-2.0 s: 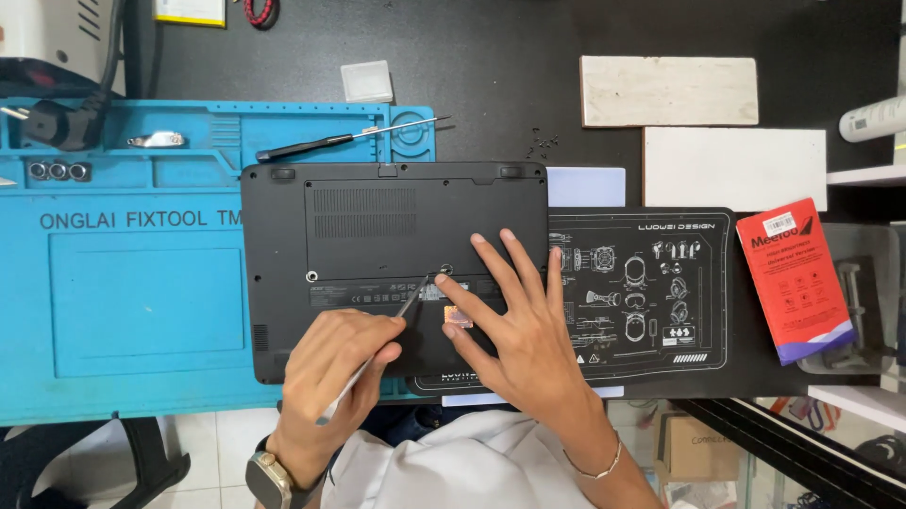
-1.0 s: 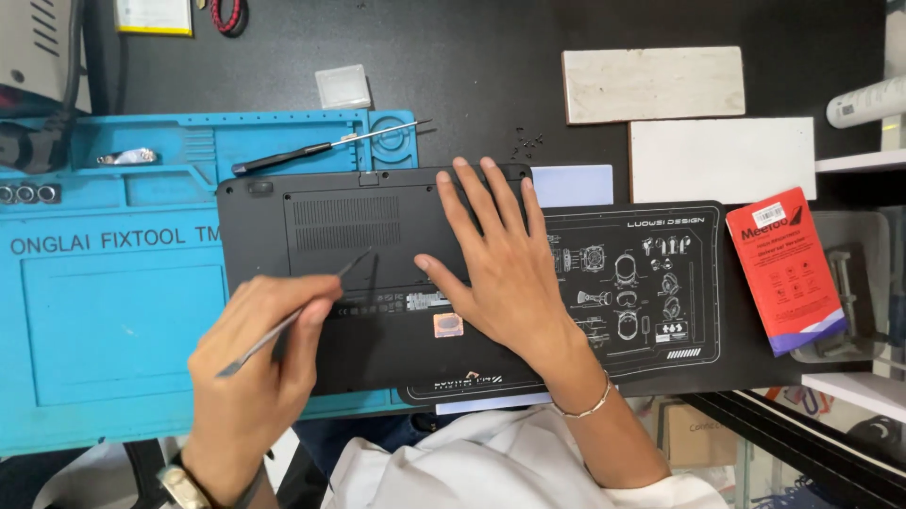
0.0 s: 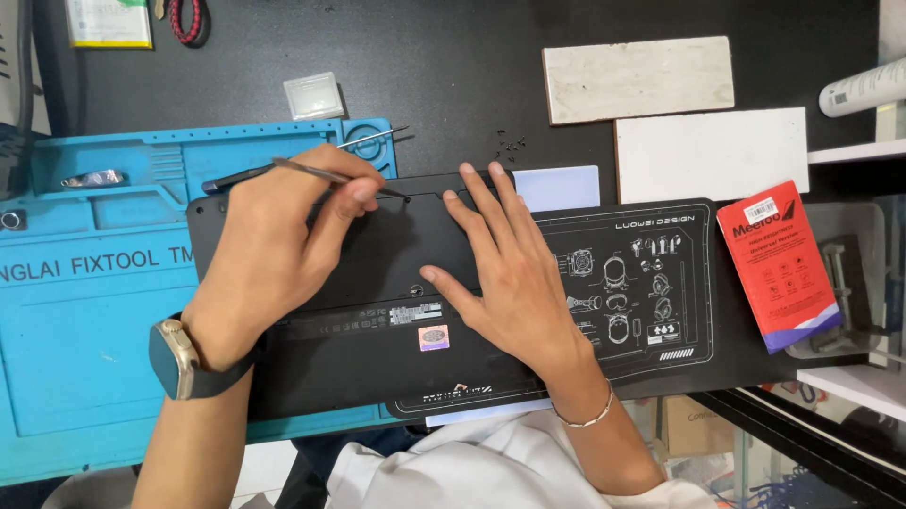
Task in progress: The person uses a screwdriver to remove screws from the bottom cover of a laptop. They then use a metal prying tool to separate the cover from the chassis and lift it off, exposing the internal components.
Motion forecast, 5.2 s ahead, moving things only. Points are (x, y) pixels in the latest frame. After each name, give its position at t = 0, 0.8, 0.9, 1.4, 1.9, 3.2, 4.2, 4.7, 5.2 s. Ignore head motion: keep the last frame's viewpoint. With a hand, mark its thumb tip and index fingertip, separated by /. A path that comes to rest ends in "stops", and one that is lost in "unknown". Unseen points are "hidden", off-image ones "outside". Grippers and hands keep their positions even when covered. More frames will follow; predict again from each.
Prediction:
metal prying tool: (340, 178) (265, 188) (259, 190) (221, 191) (198, 192) (358, 155) (433, 87) (430, 82) (439, 96)
left hand: (368, 180)/(369, 179) (296, 185)/(300, 185) (288, 183)/(296, 186) (254, 178)/(267, 187) (244, 176)/(258, 193) (386, 161)/(390, 176) (450, 75)/(440, 119) (449, 87)/(437, 120) (453, 92)/(445, 137)
right hand: (426, 273)/(451, 198) (379, 274)/(364, 205) (371, 270)/(353, 201) (444, 203)/(441, 175) (447, 194)/(438, 171) (473, 190)/(451, 164) (481, 191)/(462, 167) stops

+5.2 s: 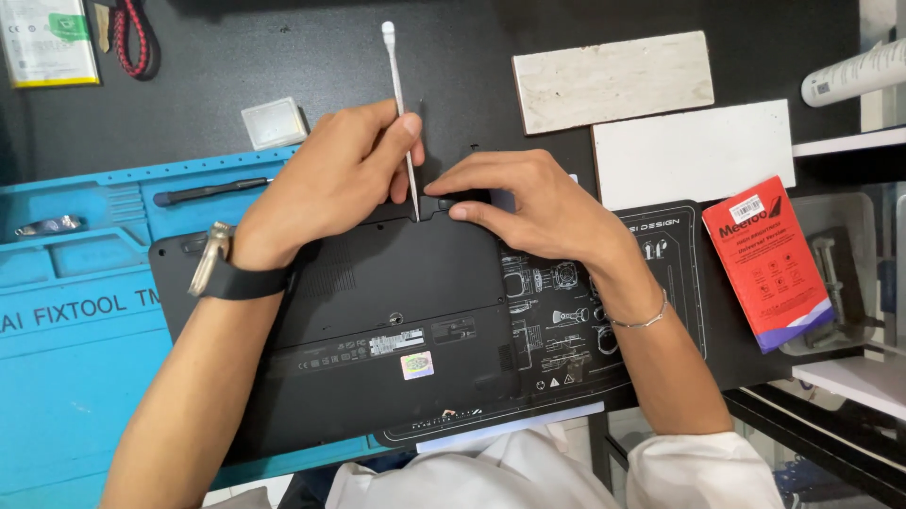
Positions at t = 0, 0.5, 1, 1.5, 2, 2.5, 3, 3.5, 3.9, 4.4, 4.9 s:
metal prying tool: (402, 122) (399, 135) (399, 134) (381, 140) (241, 112) (89, 219) (44, 216) (45, 226) (225, 246) (294, 221) (318, 217)
left hand: (415, 118)/(413, 161) (409, 123)/(406, 168) (410, 120)/(403, 169) (393, 127)/(384, 177) (274, 122)/(287, 139) (65, 206)/(166, 208) (62, 198)/(110, 192) (82, 197)/(112, 183) (259, 240)/(264, 232) (312, 222)/(311, 211) (337, 226)/(323, 212)
right hand: (454, 217)/(433, 190) (451, 275)/(437, 208) (415, 282)/(436, 216) (417, 277)/(435, 216) (413, 270)/(438, 219) (413, 230)/(429, 223) (408, 256)/(428, 218) (407, 269)/(428, 223) (409, 237)/(427, 225) (409, 220)/(425, 225) (405, 225)/(425, 224)

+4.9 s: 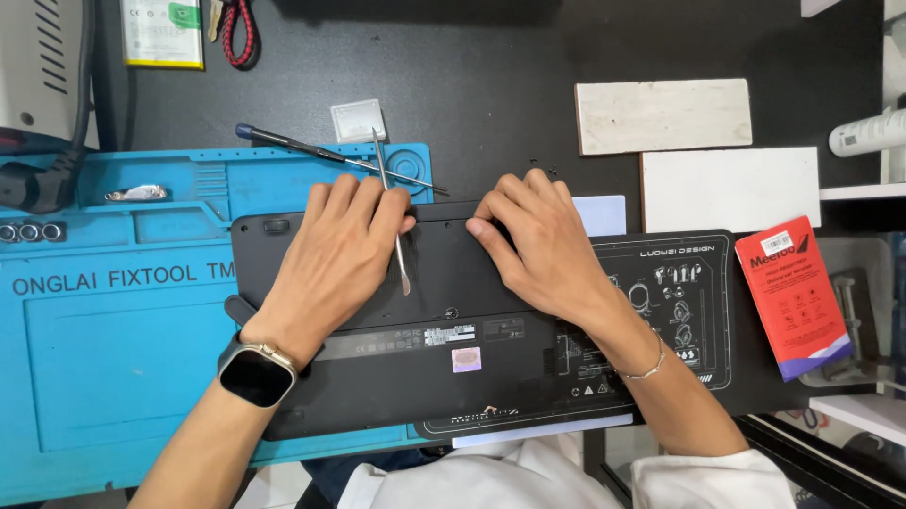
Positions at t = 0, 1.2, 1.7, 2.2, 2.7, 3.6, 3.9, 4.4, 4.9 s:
metal prying tool: (391, 211) (363, 218) (190, 176) (163, 159) (127, 181) (104, 148) (128, 151) (120, 151) (117, 154)
black laptop bottom cover panel: (428, 271) (432, 268) (436, 265) (503, 101) (535, 112) (503, 88) (496, 71) (474, 71) (458, 80)
left hand: (408, 220)/(395, 206) (384, 218)/(379, 193) (211, 159)/(221, 151) (178, 154)/(195, 155) (163, 142)/(186, 154) (102, 111)/(161, 162) (133, 124)/(173, 166) (129, 132)/(168, 172) (130, 128)/(164, 173)
right hand: (471, 226)/(487, 228) (499, 249)/(500, 225) (513, 243)/(510, 227) (607, 127)/(592, 125) (644, 95)/(610, 106) (619, 99)/(622, 47) (612, 73)/(621, 19) (572, 81)/(595, 26) (560, 99)/(583, 39)

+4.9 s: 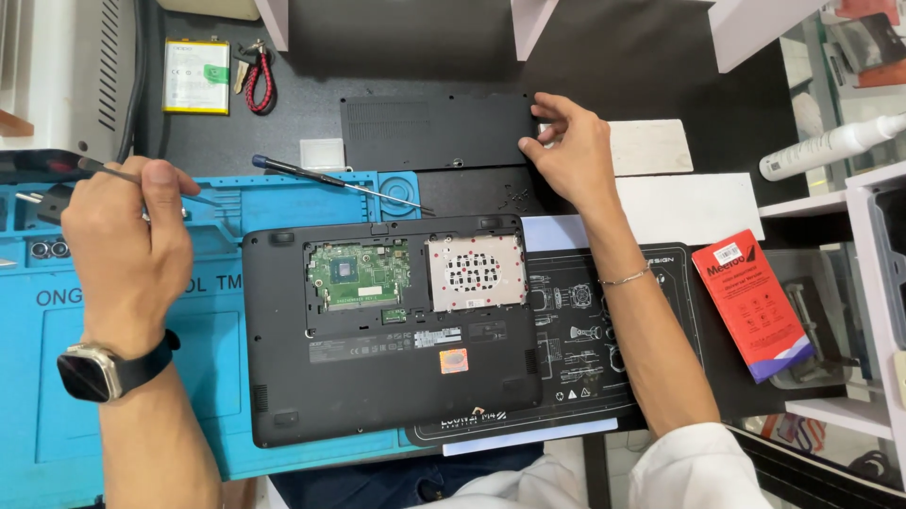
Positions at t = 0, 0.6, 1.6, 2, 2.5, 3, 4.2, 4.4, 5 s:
metal prying tool: (149, 182) (205, 200) (278, 227) (207, 188) (193, 193) (223, 194) (253, 219) (248, 221) (237, 223)
left hand: (163, 160)/(184, 202) (210, 176)/(252, 213) (247, 198)/(309, 238) (152, 168)/(212, 206) (111, 161)/(189, 184) (146, 157)/(207, 186) (216, 224)/(211, 212) (212, 223)/(207, 216) (266, 249)/(255, 225)
right hand: (525, 142)/(540, 95) (464, 208)/(471, 154) (457, 307)/(450, 225) (499, 225)/(496, 189) (502, 220)/(499, 191) (505, 219)/(505, 189) (485, 227)/(487, 192) (481, 227)/(483, 192) (464, 247)/(464, 200)

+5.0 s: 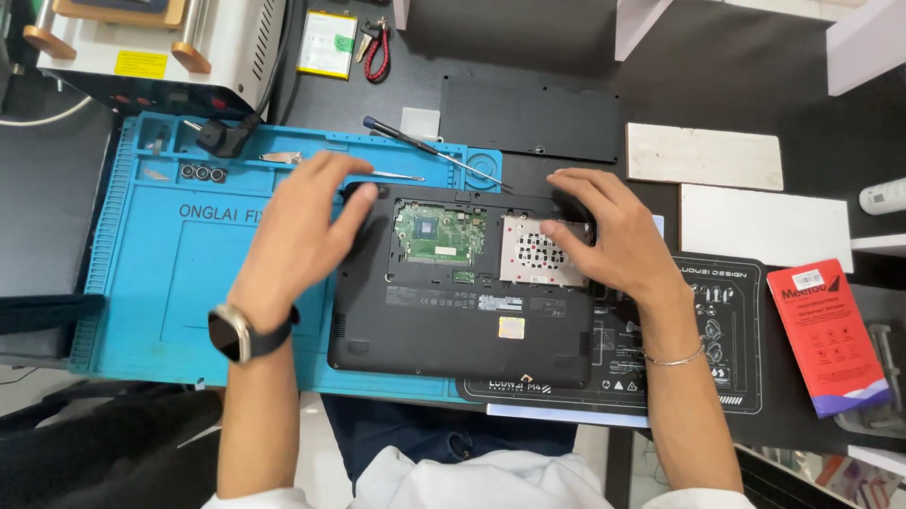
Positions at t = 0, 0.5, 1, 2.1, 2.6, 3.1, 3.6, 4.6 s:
left hand: (372, 192)/(366, 170) (360, 258)/(339, 205) (373, 269)/(351, 215) (374, 246)/(347, 190) (377, 233)/(353, 180) (409, 235)/(396, 180) (439, 190)/(451, 151) (442, 147)/(444, 138)
right hand: (546, 226)/(555, 181) (525, 240)/(529, 191) (522, 236)/(528, 191) (533, 218)/(536, 190) (556, 219)/(567, 192) (589, 231)/(599, 209) (587, 232)/(584, 203) (579, 233)/(581, 208)

